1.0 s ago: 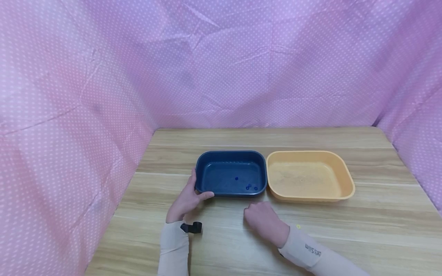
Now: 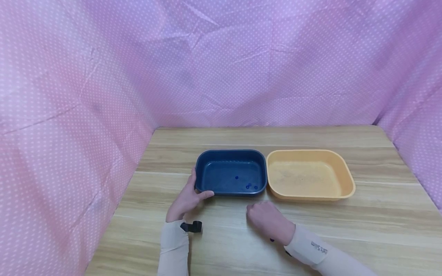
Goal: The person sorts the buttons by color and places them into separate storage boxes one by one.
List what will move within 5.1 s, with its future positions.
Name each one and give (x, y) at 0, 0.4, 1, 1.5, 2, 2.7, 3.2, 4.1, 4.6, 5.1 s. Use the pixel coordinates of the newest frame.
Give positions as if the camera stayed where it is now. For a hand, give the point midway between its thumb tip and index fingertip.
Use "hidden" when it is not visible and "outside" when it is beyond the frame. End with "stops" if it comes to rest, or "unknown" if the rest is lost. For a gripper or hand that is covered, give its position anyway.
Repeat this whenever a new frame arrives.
blue button: hidden (247, 213) (245, 205) (247, 194) (247, 184) (248, 176) (248, 174) (249, 173) (245, 190) (245, 190)
right hand: (255, 217) (252, 216) (246, 207) (248, 196) (249, 187) (250, 181) (250, 177) (250, 175) stops

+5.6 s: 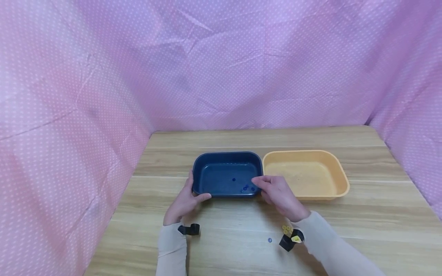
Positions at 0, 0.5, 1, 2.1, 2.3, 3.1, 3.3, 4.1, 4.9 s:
blue button: (270, 240) (270, 240) (270, 240) hidden hidden hidden hidden (259, 214) (252, 188)
right hand: (252, 183) (255, 213) (261, 233) (272, 242) (274, 240) (273, 243) (273, 242) (261, 216) (253, 190)

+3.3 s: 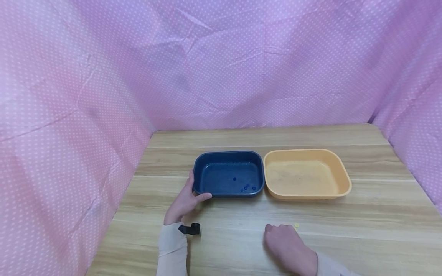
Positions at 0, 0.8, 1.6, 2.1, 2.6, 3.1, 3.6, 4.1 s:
blue button: hidden (259, 214) (253, 187) (251, 178) (251, 173) (251, 170) stops
right hand: (274, 242) (261, 216) (254, 189) (253, 182) (253, 176) (253, 174) (256, 173) (271, 178)

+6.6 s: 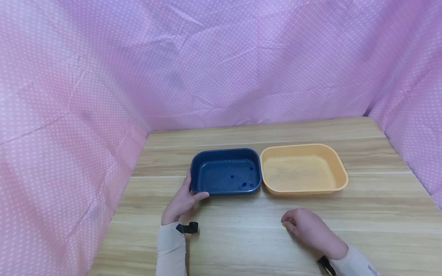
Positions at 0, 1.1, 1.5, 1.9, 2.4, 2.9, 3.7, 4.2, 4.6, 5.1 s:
yellow button: hidden hidden hidden hidden (281, 216) (284, 197) (302, 175) (309, 170) (312, 167) (305, 184)
right hand: (283, 227) (285, 226) (288, 227) (289, 226) (282, 215) (285, 199) (306, 174) (312, 172) (317, 170) (318, 170)

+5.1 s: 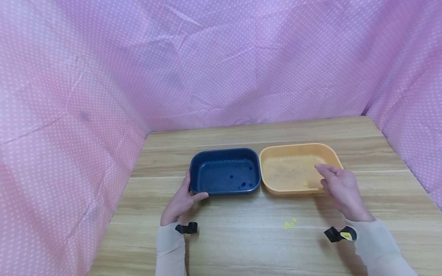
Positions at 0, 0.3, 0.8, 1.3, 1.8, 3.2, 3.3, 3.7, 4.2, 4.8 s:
yellow button: (294, 219) (294, 219) (294, 219) hidden hidden hidden hidden hidden (295, 204) (302, 181)
right hand: (316, 169) (315, 171) (291, 209) (288, 221) (293, 222) (299, 225) (299, 224) (299, 223) (299, 207) (303, 182)

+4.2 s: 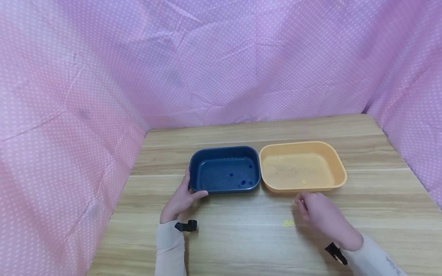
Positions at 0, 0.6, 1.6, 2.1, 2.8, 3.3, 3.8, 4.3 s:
yellow button: (295, 203) (302, 180) (307, 170) (309, 167) (304, 176) stops
right hand: (299, 205) (304, 181) (311, 171) (313, 167) (300, 190) (293, 224) (295, 227) (296, 226)

